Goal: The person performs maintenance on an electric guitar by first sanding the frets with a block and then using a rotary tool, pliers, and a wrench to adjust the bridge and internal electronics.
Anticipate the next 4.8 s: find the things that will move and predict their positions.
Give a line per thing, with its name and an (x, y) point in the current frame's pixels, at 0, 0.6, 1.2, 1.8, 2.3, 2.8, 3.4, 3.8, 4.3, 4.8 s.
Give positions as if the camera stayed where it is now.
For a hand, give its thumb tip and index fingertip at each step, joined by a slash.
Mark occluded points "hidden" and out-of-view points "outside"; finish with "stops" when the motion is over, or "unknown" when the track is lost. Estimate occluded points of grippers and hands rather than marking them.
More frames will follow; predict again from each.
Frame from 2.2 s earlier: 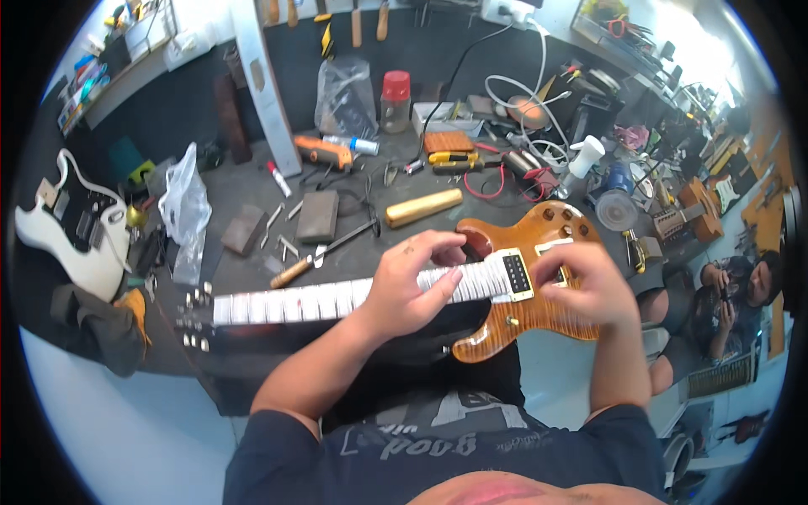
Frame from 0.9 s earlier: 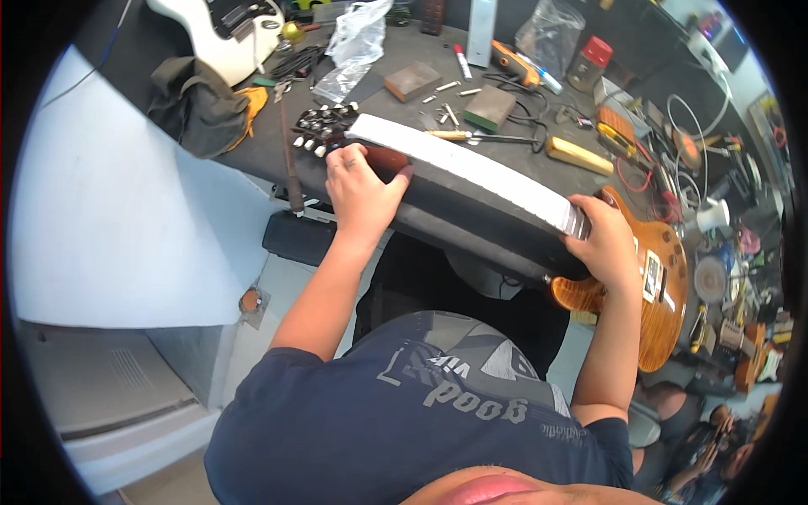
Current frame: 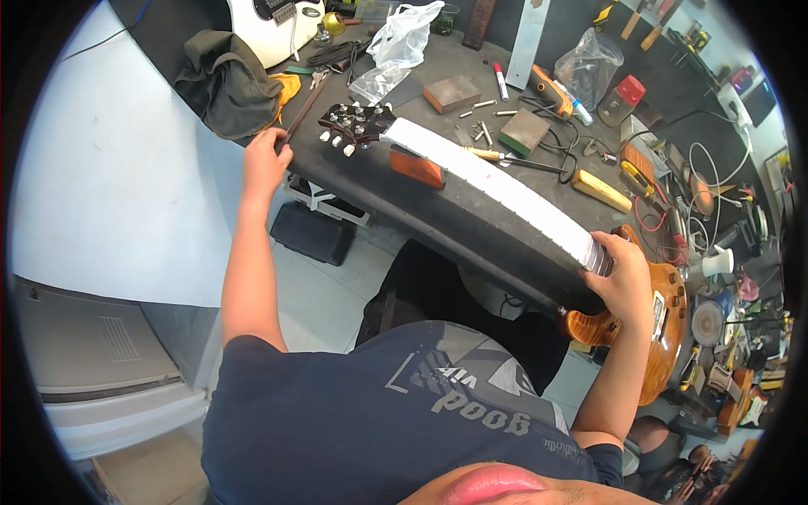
amber electric guitar with taped fretboard: (619, 268) (620, 271) (609, 265) (584, 263) (590, 267) (599, 275) (593, 285) stops
orange wooden neck rest: (417, 168) (417, 168) (371, 201) (408, 50) (435, 60) (446, 60) stops
orange and gray rotary tool: (550, 91) (550, 91) (550, 91) (550, 91) (550, 91) (550, 91) (528, 79) (551, 87) (580, 89) (613, 214)
left hand: (285, 141)/(282, 130) (330, 163)/(313, 152) (367, 201)/(348, 190) (401, 36)/(385, 42) (428, 51)/(412, 51) (516, 105)/(512, 92) (548, 83)/(528, 73) (565, 69)/(560, 78) (567, 101)/(571, 63) (589, 230)/(630, 181)
right hand: (588, 271)/(596, 233) (594, 273)/(600, 236) (579, 262)/(584, 225) (549, 262)/(554, 221) (562, 270)/(579, 231) (598, 288)/(611, 273) (616, 348)/(625, 344) (625, 356)/(630, 353) (619, 327)/(624, 323) (624, 287)/(641, 254)

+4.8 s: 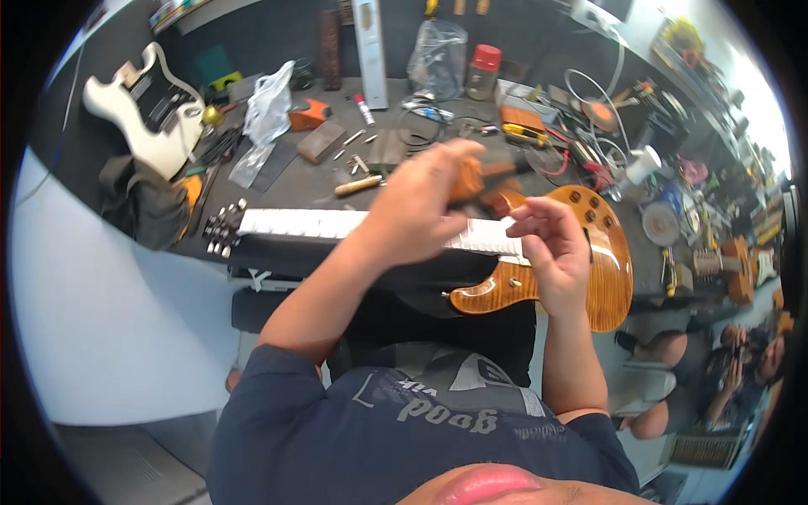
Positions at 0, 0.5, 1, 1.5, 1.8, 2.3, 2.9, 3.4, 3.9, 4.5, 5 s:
orange and gray rotary tool: (465, 181) (480, 227) (483, 226) (473, 228) (465, 231) (450, 220) (439, 221) (434, 224) (437, 213) (451, 224) (469, 227)
left hand: (463, 205)/(476, 142) (517, 254)/(521, 198) (505, 250)/(513, 194) (489, 254)/(503, 204) (480, 260)/(497, 217) (475, 249)/(493, 210) (474, 250)/(481, 212) (474, 256)/(482, 216) (479, 248)/(486, 210) (460, 254)/(480, 217) (449, 251)/(471, 214)
right hand: (522, 237)/(526, 200) (536, 236)/(544, 207) (547, 231)/(537, 207) (539, 239)/(545, 230) (535, 253)/(540, 240) (529, 252)/(539, 244) (521, 245)/(529, 252) (524, 247)/(536, 247) (531, 230)/(536, 263) (513, 259)/(524, 253) (510, 254)/(524, 250)

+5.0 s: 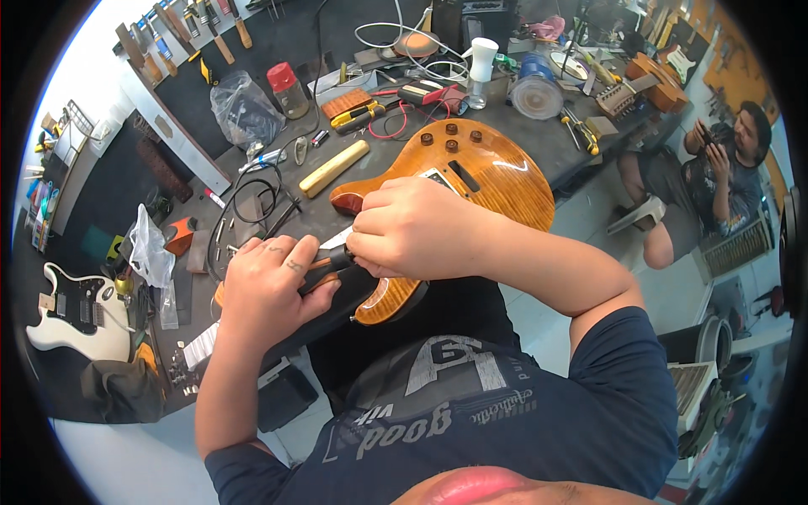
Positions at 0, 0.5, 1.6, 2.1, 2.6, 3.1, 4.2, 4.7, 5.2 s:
orange and gray rotary tool: (288, 278) (293, 280) (269, 266) (234, 270) (227, 261) (223, 272) (224, 258) (219, 265) (231, 271)
yellow and black pliers: (359, 117) (359, 117) (359, 117) (359, 117) (359, 116) (361, 65) (389, 289) (384, 306) (390, 302)
left hand: (324, 285)/(312, 246) (330, 287)/(319, 248) (298, 261)/(280, 228) (260, 272)/(232, 246) (255, 259)/(223, 234) (247, 270)/(217, 242) (263, 276)/(253, 231) (259, 284)/(247, 244) (264, 298)/(260, 260)
right hand: (369, 255)/(379, 243) (361, 256)/(380, 268) (335, 137)/(337, 151) (434, 83)/(435, 77) (361, 108)/(373, 114) (381, 51)/(380, 59) (511, 318)/(426, 286) (491, 324)/(413, 315) (497, 327)/(428, 308)

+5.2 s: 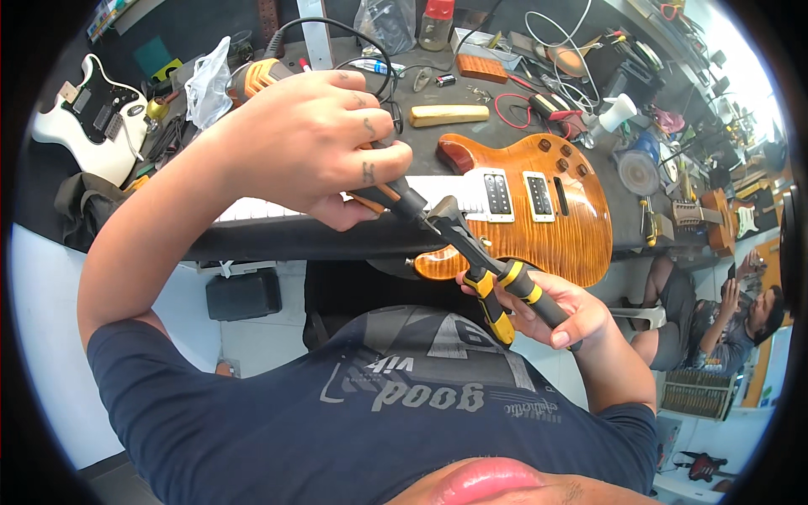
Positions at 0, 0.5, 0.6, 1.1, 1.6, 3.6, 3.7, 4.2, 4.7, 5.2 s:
orange and gray rotary tool: (335, 145) (335, 153) (335, 153) (330, 157) (319, 168) (320, 188) (312, 193) (287, 202) (297, 196) (349, 101)
yellow and black pliers: (494, 270) (494, 267) (491, 269) (478, 270) (475, 272) (476, 288) (473, 299) (493, 306) (520, 277) (567, 174)
left hand: (347, 194)/(386, 154) (346, 201)/(380, 162) (345, 202)/(381, 162) (342, 209)/(377, 170) (341, 209)/(368, 179) (337, 231)/(364, 200) (328, 244)/(365, 202) (300, 255)/(334, 196) (324, 218)/(329, 154) (400, 114)/(390, 58)
right hand: (556, 338)/(492, 290) (572, 327)/(499, 290) (565, 326)/(492, 293) (548, 333)/(489, 290) (543, 329)/(484, 292) (537, 349)/(482, 308) (541, 354)/(477, 316) (542, 361)/(465, 328) (559, 343)/(530, 332) (587, 192)/(582, 199)

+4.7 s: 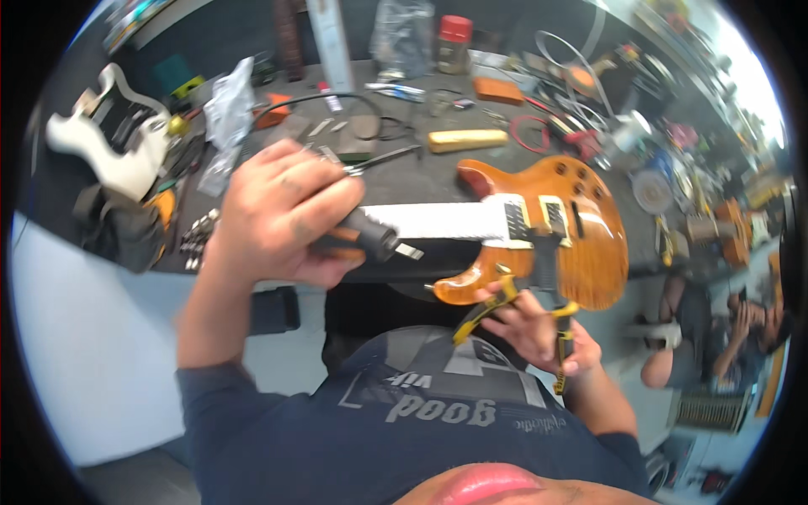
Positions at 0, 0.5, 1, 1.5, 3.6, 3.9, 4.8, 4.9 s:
orange and gray rotary tool: (326, 225) (375, 132) (213, 91) (303, 95) (328, 110) (336, 120) (321, 110) (318, 110)
yellow and black pliers: (537, 303) (598, 201) (562, 127) (503, 111) stops
left hand: (351, 246)/(357, 187) (423, 146)/(414, 92) (213, 91)/(212, 57) (337, 97)/(304, 63) (349, 113)/(329, 82) (358, 132)/(338, 97) (340, 109)/(333, 85) (338, 111)/(331, 86)
right hand: (572, 366)/(545, 356) (602, 219)/(597, 226) (566, 140)/(577, 131) (515, 127)/(525, 117) unknown

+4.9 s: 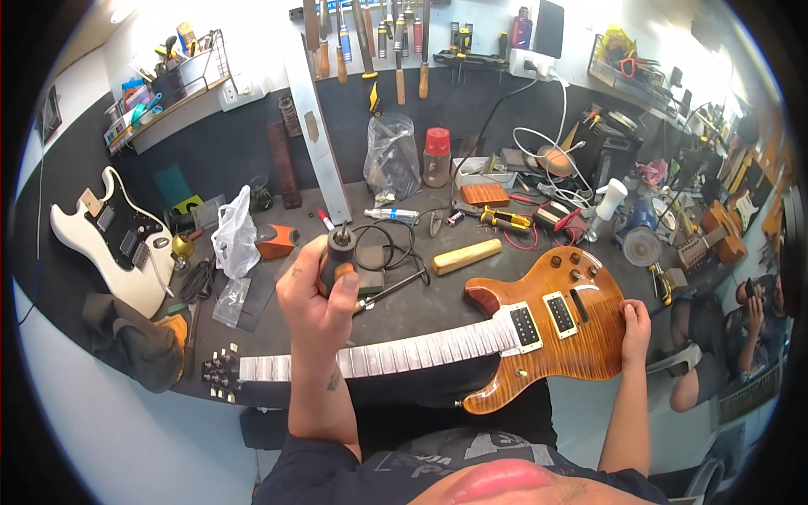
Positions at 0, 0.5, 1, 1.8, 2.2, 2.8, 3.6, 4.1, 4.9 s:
orange and gray rotary tool: (335, 265) (336, 267) (339, 261) (337, 257) (334, 258) (325, 260) (359, 273) (365, 276) (423, 298)
left hand: (355, 267)/(341, 238) (353, 271)/(340, 241) (354, 266)/(342, 239) (351, 256)/(344, 239) (347, 260)/(340, 243) (340, 257)/(334, 239) (377, 274)/(360, 242) (386, 279)/(368, 245) (436, 309)/(432, 282)
right hand: (628, 303)/(623, 303) (627, 302)/(621, 305) (625, 302)/(620, 303) (625, 301)/(620, 304) (624, 303)/(619, 306) (621, 301)/(617, 304) (623, 300)/(620, 304) (533, 318)/(536, 299) (498, 353)/(505, 336)

